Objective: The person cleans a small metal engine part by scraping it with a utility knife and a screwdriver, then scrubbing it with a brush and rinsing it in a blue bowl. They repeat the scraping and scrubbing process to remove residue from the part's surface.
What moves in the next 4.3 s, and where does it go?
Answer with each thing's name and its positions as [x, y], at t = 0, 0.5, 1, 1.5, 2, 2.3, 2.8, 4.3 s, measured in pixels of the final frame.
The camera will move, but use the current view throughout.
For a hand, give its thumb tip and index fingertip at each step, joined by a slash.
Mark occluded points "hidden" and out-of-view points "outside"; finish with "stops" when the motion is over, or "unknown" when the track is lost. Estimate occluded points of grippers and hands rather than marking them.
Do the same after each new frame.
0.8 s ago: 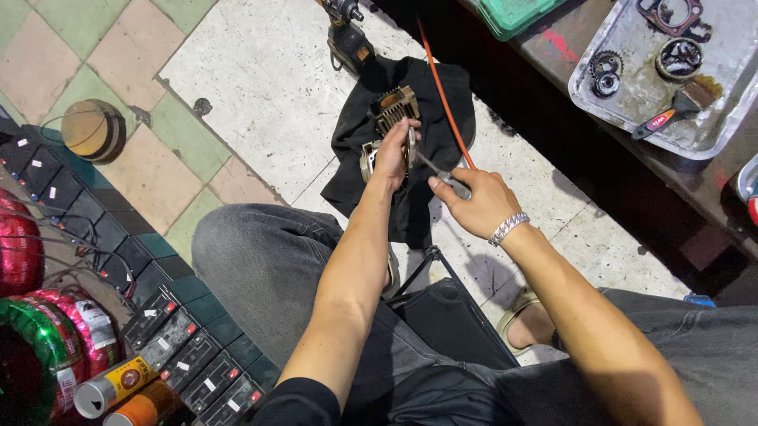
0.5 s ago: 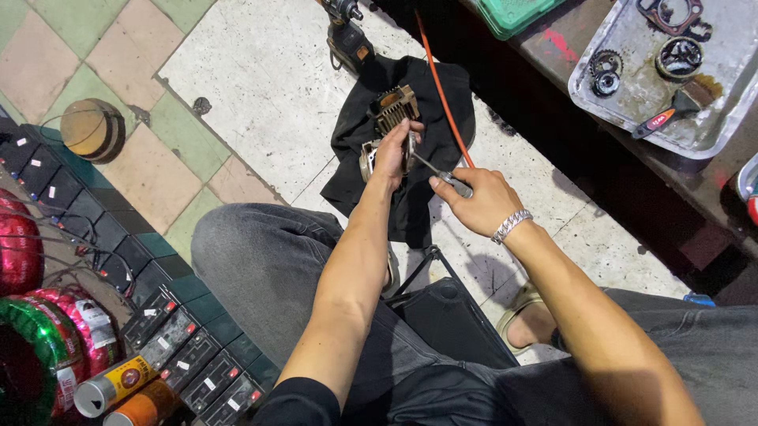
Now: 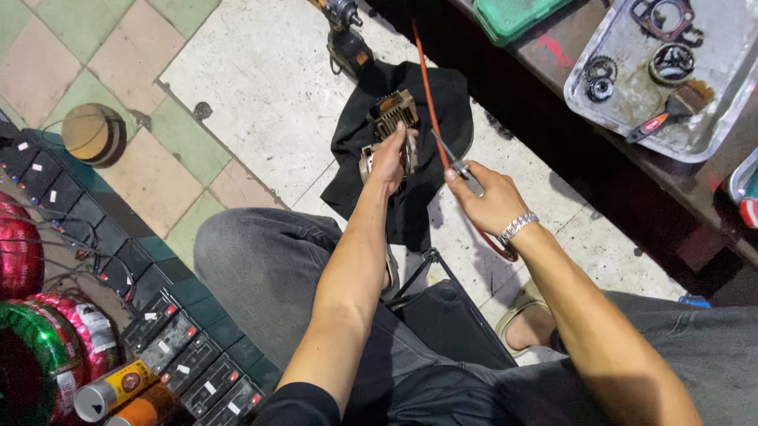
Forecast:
gray metal engine cover with X-shaped ribs: [410, 150] [418, 147] stops
metal air blow gun with orange hose: [463, 173] [476, 177] [461, 182] [453, 177] [452, 185] [462, 181] [467, 173] [457, 181]
left hand: [401, 124]/[416, 134] [415, 141]/[413, 127] [397, 124]/[423, 125] [398, 123]/[427, 125] [404, 126]/[425, 126] stops
right hand: [445, 175]/[454, 171] [455, 172]/[465, 186] [443, 184]/[465, 197] [434, 177]/[455, 174] [438, 187]/[459, 201] [446, 180]/[464, 190] [450, 171]/[465, 181] [441, 182]/[460, 192]

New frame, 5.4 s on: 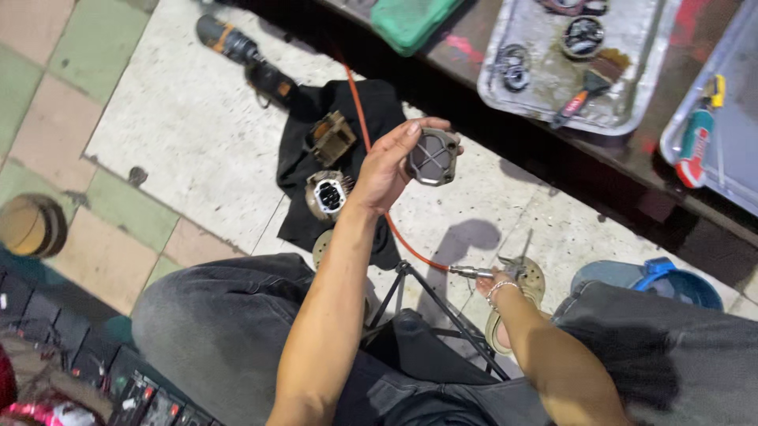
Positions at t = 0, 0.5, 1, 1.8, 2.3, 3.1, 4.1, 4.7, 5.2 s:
gray metal engine cover with X-shaped ribs: [432, 156] [483, 200] [532, 204] [539, 227] [540, 230] [539, 233] [537, 231] [534, 237] [532, 238]
metal air blow gun with orange hose: [500, 271] [525, 275] [525, 275] [525, 275] [525, 275] [525, 275] [525, 275] hidden hidden
long screwdriver with yellow handle: [719, 125] [719, 125] [753, 141] outside outside outside outside outside outside
left hand: [415, 127]/[444, 127] [497, 175]/[501, 175] [527, 238]/[552, 161] [540, 278]/[547, 172] [538, 275]/[547, 178] [526, 271]/[554, 186] [536, 275]/[530, 176] [537, 285]/[535, 186] [536, 286]/[536, 187]
right hand: [482, 263]/[482, 267] [588, 208]/[583, 211] [697, 172]/[695, 179] [582, 279]/[607, 283] [584, 271]/[611, 281] [565, 277]/[586, 280] [579, 269]/[595, 280] [589, 269]/[601, 286] [571, 277]/[591, 285]

